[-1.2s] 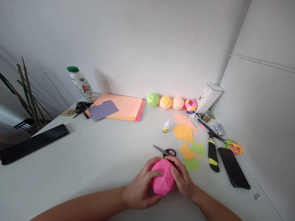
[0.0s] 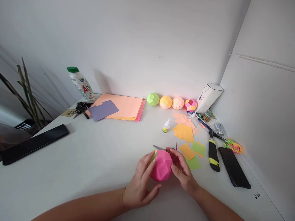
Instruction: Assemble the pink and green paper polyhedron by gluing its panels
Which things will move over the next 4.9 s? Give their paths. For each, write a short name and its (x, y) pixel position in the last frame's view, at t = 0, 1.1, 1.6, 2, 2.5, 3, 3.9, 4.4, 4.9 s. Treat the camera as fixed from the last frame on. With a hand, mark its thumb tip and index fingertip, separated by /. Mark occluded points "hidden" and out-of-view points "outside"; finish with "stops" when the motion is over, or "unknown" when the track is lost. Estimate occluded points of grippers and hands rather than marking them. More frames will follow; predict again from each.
pink and green paper polyhedron: (161, 165) (161, 177) (160, 173) (160, 173) (160, 174) (160, 174) (160, 175) (161, 179) (161, 179)
thin red and white glue brush: (177, 149) (177, 161) (189, 178) (185, 178) (185, 179) (185, 179) (179, 194) (183, 205) (181, 204)
left hand: (158, 182)/(157, 159) (165, 201)/(162, 164) (164, 191)/(160, 162) (164, 191)/(161, 163) (164, 190)/(161, 163) (164, 191)/(161, 164) (165, 197)/(160, 161) (165, 198)/(163, 167) (165, 199)/(163, 168)
right hand: (173, 164)/(169, 150) (173, 168)/(173, 146) (186, 178)/(175, 179) (181, 179)/(171, 181) (181, 180)/(172, 181) (180, 180)/(171, 183) (175, 193)/(166, 190) (177, 198)/(168, 199) (175, 198)/(166, 199)

